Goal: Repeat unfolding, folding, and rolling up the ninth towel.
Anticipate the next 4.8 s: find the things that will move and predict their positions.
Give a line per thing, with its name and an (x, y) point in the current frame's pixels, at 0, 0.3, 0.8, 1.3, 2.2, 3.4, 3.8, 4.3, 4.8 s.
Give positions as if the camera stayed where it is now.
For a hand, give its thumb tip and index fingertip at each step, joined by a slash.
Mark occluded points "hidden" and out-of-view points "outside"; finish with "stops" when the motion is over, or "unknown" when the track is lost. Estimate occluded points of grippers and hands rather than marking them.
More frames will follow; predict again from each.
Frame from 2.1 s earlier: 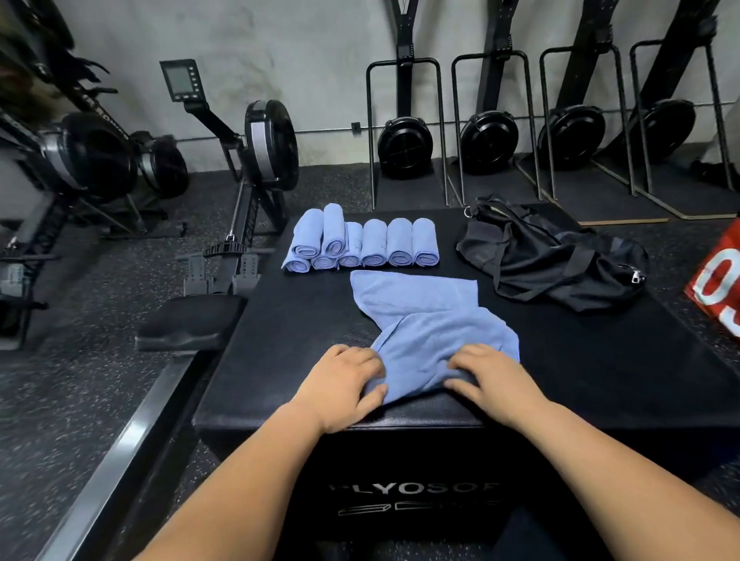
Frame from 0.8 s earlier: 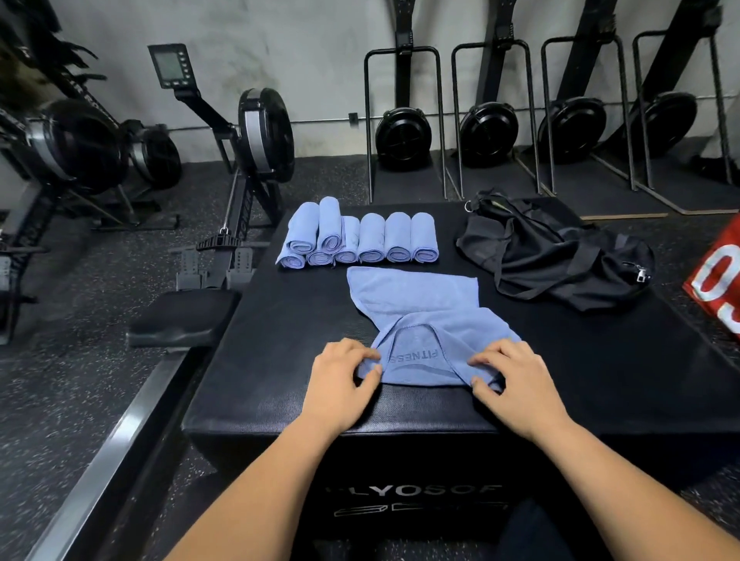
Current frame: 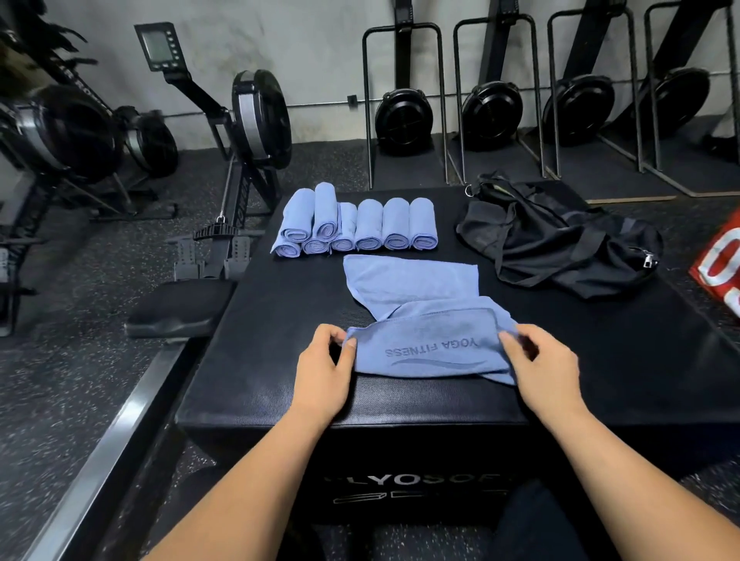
light blue Yoga Fitness towel: (425, 320) (425, 315) (415, 348) (423, 325) (418, 310) (424, 308) (420, 301) (400, 234) (388, 224)
left hand: (351, 341)/(345, 347) (390, 346)/(383, 347) (354, 348)/(340, 353) (340, 279)/(335, 286) (352, 256)/(349, 263) (346, 266)/(344, 269) (334, 259)/(336, 257) (286, 172)/(286, 180) (246, 121)/(243, 125)
right hand: (505, 338)/(507, 338) (485, 351)/(480, 347) (489, 359)/(497, 370) (497, 292)/(494, 295) (481, 279)/(482, 280) (479, 276)/(483, 267) (486, 263)/(486, 260) (513, 175)/(514, 157) (529, 102)/(527, 98)

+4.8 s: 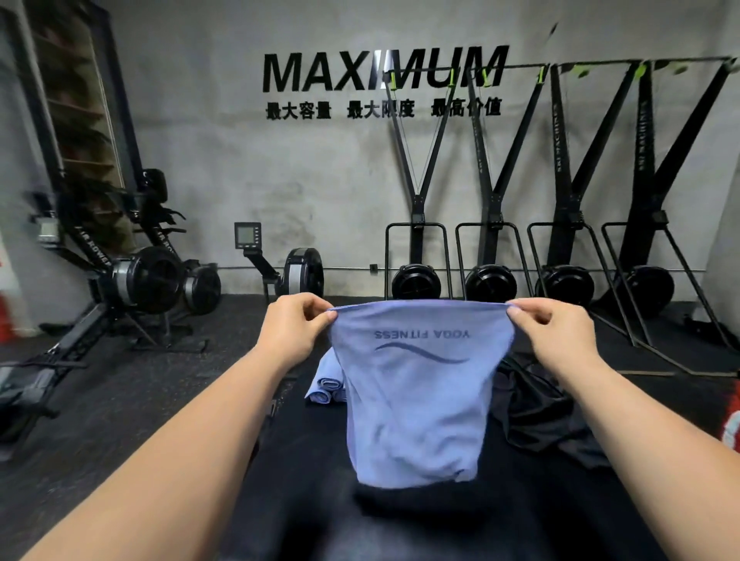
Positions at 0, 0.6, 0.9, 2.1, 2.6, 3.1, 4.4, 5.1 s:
light blue Yoga Fitness towel: (419, 387) (423, 378) (418, 409) (419, 523) (416, 497) (410, 487) (416, 488) (417, 488)
left hand: (332, 314)/(331, 316) (334, 318)/(333, 320) (333, 327)/(327, 331) (338, 432)/(343, 434) (392, 478)/(372, 448) (362, 467)/(358, 456) (331, 554)/(324, 559) (395, 537)/(381, 490)
right hand: (507, 318)/(505, 316) (509, 326)/(510, 328) (507, 332)/(512, 334) (487, 436)/(486, 440) (434, 473)/(448, 449) (438, 472)/(445, 471) (398, 516)/(403, 490) (421, 533)/(433, 493)

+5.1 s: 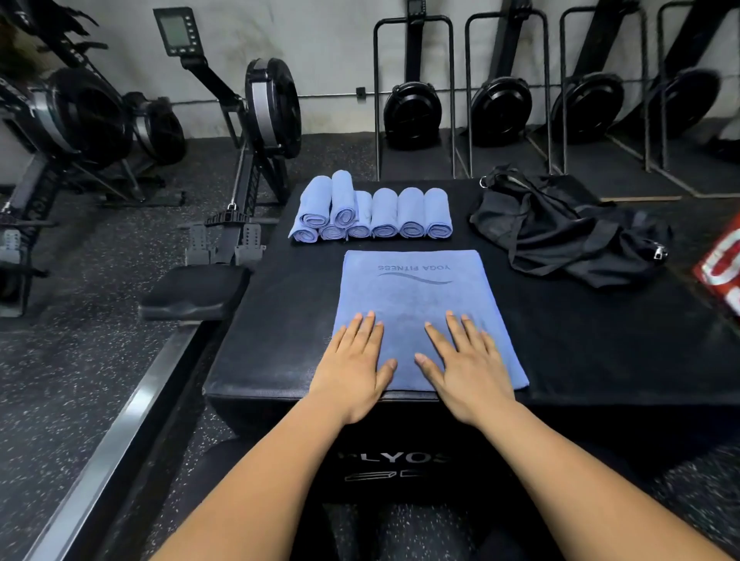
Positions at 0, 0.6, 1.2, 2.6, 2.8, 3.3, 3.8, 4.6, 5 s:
light blue Yoga Fitness towel: (416, 316) (418, 318) (419, 317) (418, 302) (418, 303) (420, 339) (419, 322) (414, 312) (411, 314)
left hand: (393, 359)/(378, 320) (406, 351)/(393, 311) (390, 383)/(386, 349) (344, 328)/(338, 335) (336, 323)/(336, 331) (329, 360)/(328, 373) (326, 296)/(330, 304) (341, 295)/(348, 288) (341, 301)/(338, 291)
right hand: (420, 355)/(433, 319) (425, 346)/(433, 310) (459, 382)/(464, 362) (501, 333)/(504, 327) (508, 324)/(508, 323) (524, 362)/(528, 359) (508, 289)/(508, 286) (484, 289)/(477, 283) (476, 294)/(476, 279)

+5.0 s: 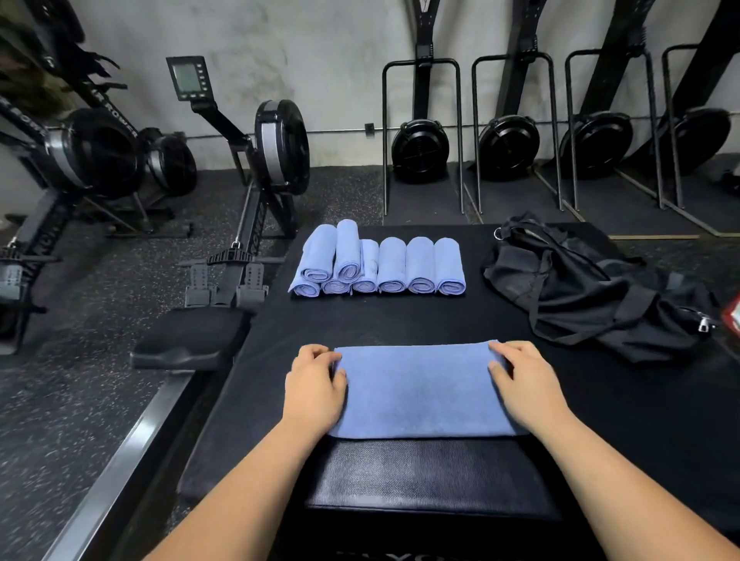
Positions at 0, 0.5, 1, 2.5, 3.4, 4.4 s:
light blue Yoga Fitness towel: (420, 390) (419, 388) (424, 413) (437, 382) (436, 391) (436, 384)
left hand: (340, 373)/(338, 359) (409, 386)/(385, 344) (412, 416)/(388, 367) (402, 431)/(400, 385) (402, 440)/(399, 438) (390, 425)/(385, 432)
right hand: (493, 368)/(493, 349) (441, 382)/(444, 346) (443, 410)/(449, 368) (422, 378)/(431, 357) (433, 482)/(440, 455) (450, 454)/(449, 444)

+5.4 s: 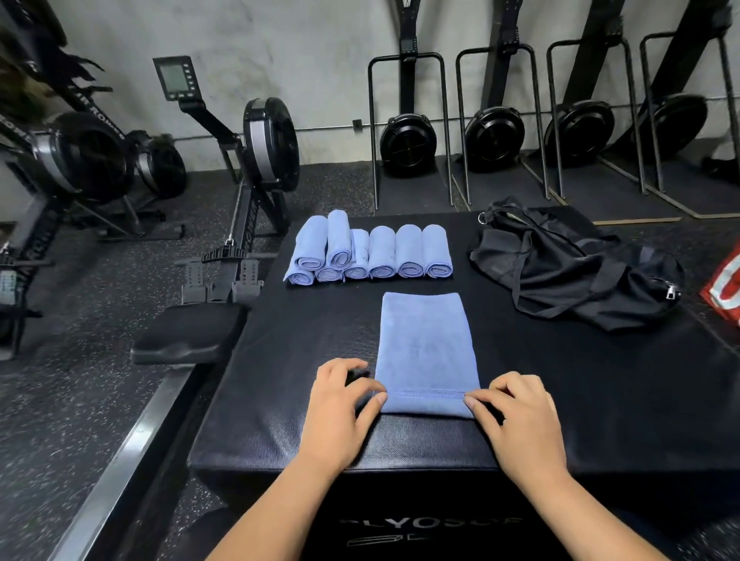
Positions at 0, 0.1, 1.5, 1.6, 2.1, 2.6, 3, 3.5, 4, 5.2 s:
light blue Yoga Fitness towel: (427, 355) (427, 355) (423, 358) (424, 356) (422, 354) (423, 366) (422, 363) (423, 372) (423, 375) (422, 388)
left hand: (383, 393)/(384, 391) (383, 394)/(384, 392) (378, 390)/(381, 385) (385, 395)/(382, 384) (381, 388)/(379, 385) (379, 391)/(374, 386) (386, 398)/(379, 381) (377, 385)/(373, 398) (376, 387)/(377, 386) (379, 384)/(373, 373)
right hand: (473, 405)/(473, 401) (473, 400)/(473, 402) (479, 397)/(478, 389) (475, 399)/(477, 388) (475, 399)/(478, 384) (475, 394)/(481, 380) (473, 399)/(475, 378) (477, 387)/(482, 393) (482, 394)/(480, 378) (475, 393)/(472, 375)

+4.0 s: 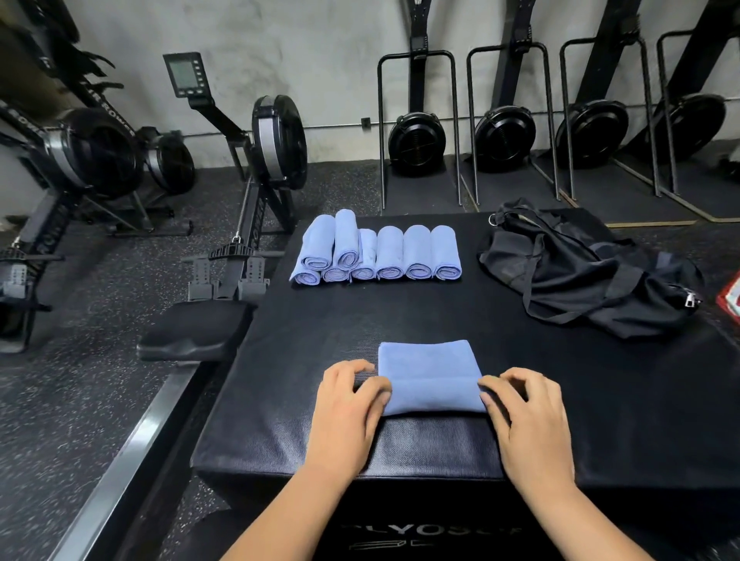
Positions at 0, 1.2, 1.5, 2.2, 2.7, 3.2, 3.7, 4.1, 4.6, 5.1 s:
light blue Yoga Fitness towel: (430, 381) (429, 395) (431, 389) (424, 383) (405, 379) (385, 349) (364, 290) (375, 236) (371, 229) (364, 228)
left hand: (382, 393)/(384, 392) (385, 390)/(380, 377) (385, 391)/(381, 369) (394, 388)/(388, 381) (411, 389)/(393, 352) (388, 354)/(366, 322) (373, 294)/(357, 280) (355, 265)/(354, 248) (352, 249)/(351, 232) (352, 259)/(346, 229)
right hand: (491, 402)/(489, 386) (484, 401)/(481, 383) (482, 397)/(475, 374) (453, 410)/(469, 408) (415, 415)/(431, 417) (397, 378)/(412, 363) (373, 314)/(379, 294) (381, 253)/(385, 240) (375, 241)/(380, 231) (369, 247)/(378, 233)

